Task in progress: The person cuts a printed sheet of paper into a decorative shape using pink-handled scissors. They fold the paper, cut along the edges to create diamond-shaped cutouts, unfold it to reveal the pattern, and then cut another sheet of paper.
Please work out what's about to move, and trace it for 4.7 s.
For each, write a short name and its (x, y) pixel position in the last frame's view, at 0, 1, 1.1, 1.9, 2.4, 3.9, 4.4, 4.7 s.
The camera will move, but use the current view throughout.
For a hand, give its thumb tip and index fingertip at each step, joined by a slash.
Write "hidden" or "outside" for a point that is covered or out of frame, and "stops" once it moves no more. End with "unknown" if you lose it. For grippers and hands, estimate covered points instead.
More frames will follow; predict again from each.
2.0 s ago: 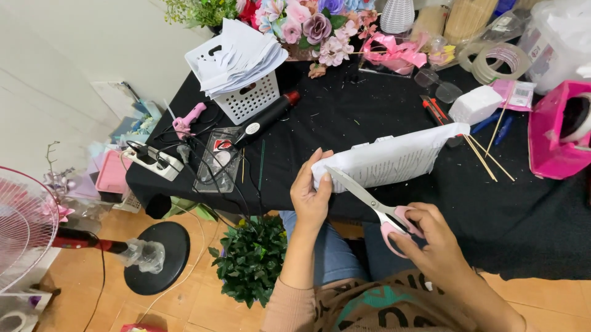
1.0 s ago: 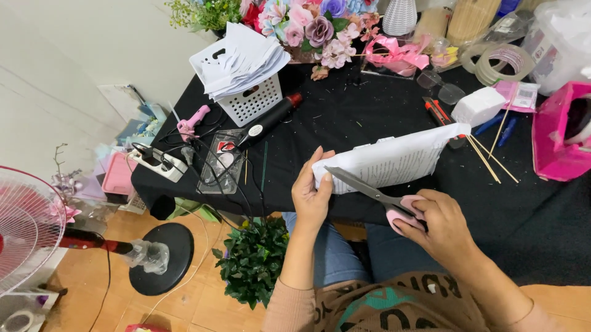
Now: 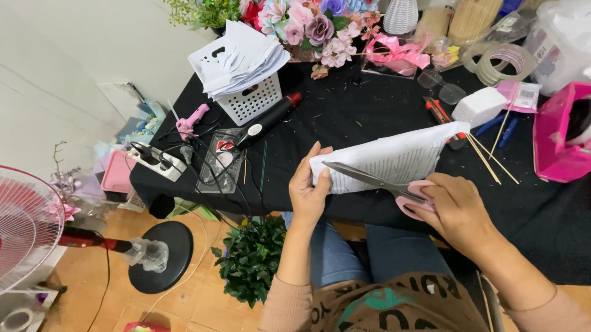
pink-handled scissors: (388, 186) (388, 187) (388, 187) (452, 210) (465, 201) stops
pillow-shaped printed paper packet: (388, 158) (386, 158) (386, 157) (382, 156) (375, 158) stops
left hand: (326, 169)/(319, 145) (326, 169)/(320, 145) (326, 168)/(320, 145) (324, 158)/(310, 134) (323, 158)/(308, 132) (296, 147)/(280, 144) (348, 169)/(320, 155) (344, 156)/(324, 147)
right hand: (405, 205)/(416, 186) (412, 212)/(420, 190) (411, 213)/(421, 188) (480, 232)/(478, 209) (372, 173)/(370, 146) (347, 144)/(339, 136) (367, 157)/(351, 142) (372, 195)/(374, 177)

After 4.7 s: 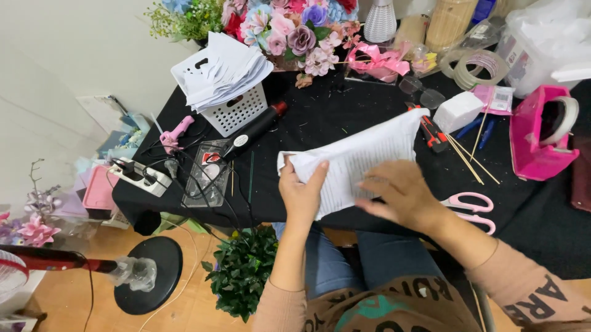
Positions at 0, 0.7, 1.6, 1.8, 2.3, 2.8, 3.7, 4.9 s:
pink-handled scissors: (451, 207) (451, 207) (451, 207) (451, 207) (451, 207) (425, 201) (433, 271) (448, 258)
pillow-shaped printed paper packet: (360, 164) (364, 151) (402, 125) (397, 146) (381, 159) (382, 159) (382, 159) (422, 151)
paper sheet with diamond cutouts: hidden (346, 193) (298, 141) (301, 160) (306, 176) (307, 176) (308, 172) (363, 133)
left hand: (329, 165)/(309, 157) (343, 176)/(314, 143) (284, 177)/(298, 193) (251, 191)/(280, 193) (260, 220)/(283, 208) (289, 231)/(272, 228) (336, 209)/(334, 191) (375, 185)/(378, 163)
right hand: (358, 203)/(359, 185) (398, 152)/(399, 137) (446, 121)/(454, 106) (436, 131)/(427, 111) (406, 140)/(416, 114) (455, 215)/(450, 200) (476, 298)/(443, 279) (428, 266)/(415, 270)

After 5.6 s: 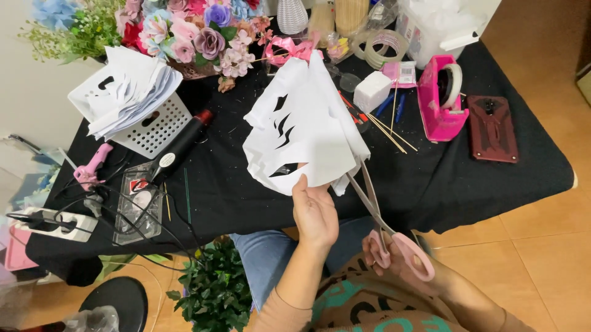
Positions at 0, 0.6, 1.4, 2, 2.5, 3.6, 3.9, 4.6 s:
pink-handled scissors: (380, 222) (366, 182) (372, 178) (377, 178) (378, 180) (370, 170) (366, 170) (314, 162)
pillow-shaped printed paper packet: (344, 115) (343, 111) (335, 110) (336, 109) (336, 110) (333, 109) (334, 105) (312, 111)
paper sheet with diamond cutouts: (294, 131) (296, 130) (296, 131) (298, 131) (299, 132) (295, 131) (297, 133) (277, 152)
left hand: (302, 177)/(305, 153) (301, 174)/(306, 152) (297, 177)/(305, 156) (299, 177)/(308, 157) (301, 178)/(308, 158) (301, 176)/(305, 154) (301, 177)/(319, 156) (286, 196)/(297, 171)
right hand: (392, 237)/(388, 261) (394, 198)/(356, 212) (383, 194)/(360, 204) (381, 191)/(362, 204) (381, 190)/(365, 206) (384, 176)/(367, 193) (378, 161)/(356, 183) (356, 141)/(347, 166)

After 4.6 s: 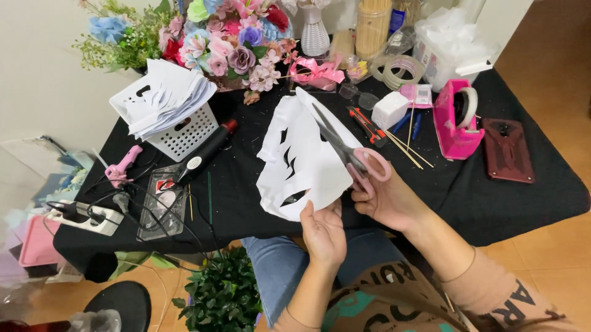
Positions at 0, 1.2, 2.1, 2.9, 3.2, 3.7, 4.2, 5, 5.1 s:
pink-handled scissors: (349, 153) (361, 193) (361, 183) (354, 185) (355, 185) (356, 185) (365, 169) (357, 160) (355, 167)
pillow-shaped printed paper packet: (332, 124) (332, 165) (338, 158) (338, 160) (337, 159) (338, 157) (362, 116) stops
paper sheet with diamond cutouts: (299, 159) (316, 218) (326, 215) (325, 217) (325, 216) (325, 216) (323, 209) (300, 186) (300, 185)
left hand: (305, 200)/(316, 178) (279, 172)/(276, 169) (300, 177)/(299, 167) (299, 178)/(299, 168) (299, 178)/(299, 167) (299, 178)/(301, 160) (290, 172)/(292, 150) (258, 176)/(241, 157) (275, 189)/(267, 175)
right hand: (375, 151)/(366, 174) (393, 195)/(380, 199) (398, 187)/(379, 184) (389, 195)/(381, 197) (390, 195)/(382, 196) (390, 194)/(374, 189) (398, 179)/(383, 173) (383, 179)/(380, 175) (374, 186)/(382, 175)

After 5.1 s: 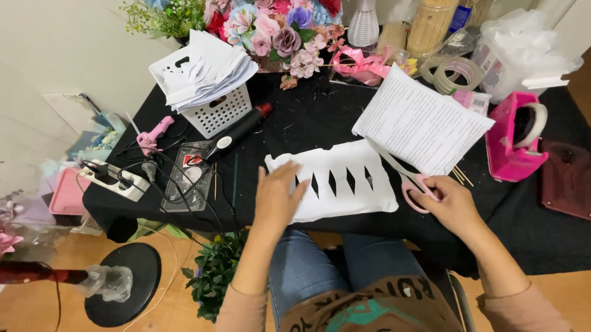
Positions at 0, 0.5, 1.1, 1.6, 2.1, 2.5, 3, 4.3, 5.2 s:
pink-handled scissors: (405, 174) (385, 200) (385, 200) (385, 200) (385, 200) (385, 200) hidden (432, 188) (382, 231)
paper sheet with diamond cutouts: (334, 183) (328, 186) (319, 196) (340, 192) (340, 182) (333, 183) (342, 195) (329, 167) (305, 165)
left hand: (308, 182)/(300, 167) (333, 231)/(311, 190) (271, 233)/(267, 223) (265, 189)/(261, 187) (293, 168)/(302, 162) (300, 171)/(300, 167) (303, 171)/(303, 170) (311, 188)/(305, 182) (325, 190)/(318, 181)
right hand: (412, 195)/(421, 184) (373, 227)/(375, 185) (389, 196)/(398, 195) (407, 153)/(412, 147) (337, 175)/(322, 140) (323, 165)/(319, 167) (321, 167)/(317, 168) (447, 215)/(453, 210) (402, 256)/(404, 252)

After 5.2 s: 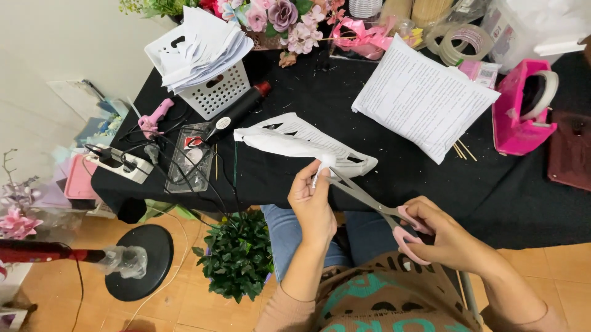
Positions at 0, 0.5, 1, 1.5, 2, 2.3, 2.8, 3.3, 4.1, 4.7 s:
pink-handled scissors: (384, 210) (383, 212) (387, 217) (378, 213) (378, 216) (374, 216) (381, 225) (388, 228) (408, 169) (418, 177)
paper sheet with diamond cutouts: (305, 146) (306, 148) (308, 147) (315, 150) (311, 149) (310, 147) (301, 153) (304, 159) (305, 166) (302, 172)
left hand: (325, 171)/(318, 162) (328, 173)/(322, 162) (332, 173)/(329, 164) (329, 171)/(323, 159) (326, 171)/(320, 155) (326, 178)/(318, 159) (328, 179)/(322, 164) (329, 178)/(319, 162) (324, 180)/(324, 186) (328, 178)/(333, 176)
right hand: (403, 235)/(406, 231) (399, 237)/(401, 237) (402, 239)/(404, 243) (391, 243)/(412, 243) (395, 244)/(407, 245) (393, 244)/(397, 243) (392, 245)/(397, 255) (397, 243)/(404, 260) (401, 186)/(408, 177) (352, 189)/(347, 187)

